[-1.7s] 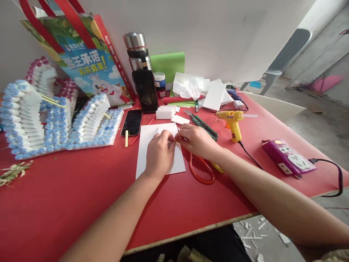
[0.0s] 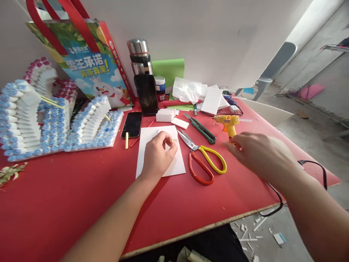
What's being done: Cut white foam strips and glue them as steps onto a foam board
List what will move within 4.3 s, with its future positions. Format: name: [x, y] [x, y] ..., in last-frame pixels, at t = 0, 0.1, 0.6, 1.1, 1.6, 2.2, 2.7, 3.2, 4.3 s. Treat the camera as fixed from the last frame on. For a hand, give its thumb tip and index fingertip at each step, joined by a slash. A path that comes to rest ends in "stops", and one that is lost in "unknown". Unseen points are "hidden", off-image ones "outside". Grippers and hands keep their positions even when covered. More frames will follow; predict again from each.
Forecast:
yellow hot glue gun: [228, 123] [228, 123] [237, 120] [197, 118] [193, 130] stops
small pale yellow stick piece: [173, 141] [170, 141] [166, 134] [161, 133] stops
left hand: [172, 144]/[171, 145] [171, 142]/[168, 143] [169, 137]/[169, 136] [161, 134]/[162, 133] [160, 134]/[160, 133] [161, 135]/[159, 137] [161, 135]/[160, 138] [162, 135]/[160, 137] [161, 137]/[158, 134]
right hand: [222, 146]/[236, 153] [234, 138]/[246, 142] [231, 128]/[232, 129] [194, 121]/[189, 128] [188, 135]/[190, 147] [187, 138]/[190, 150] stops

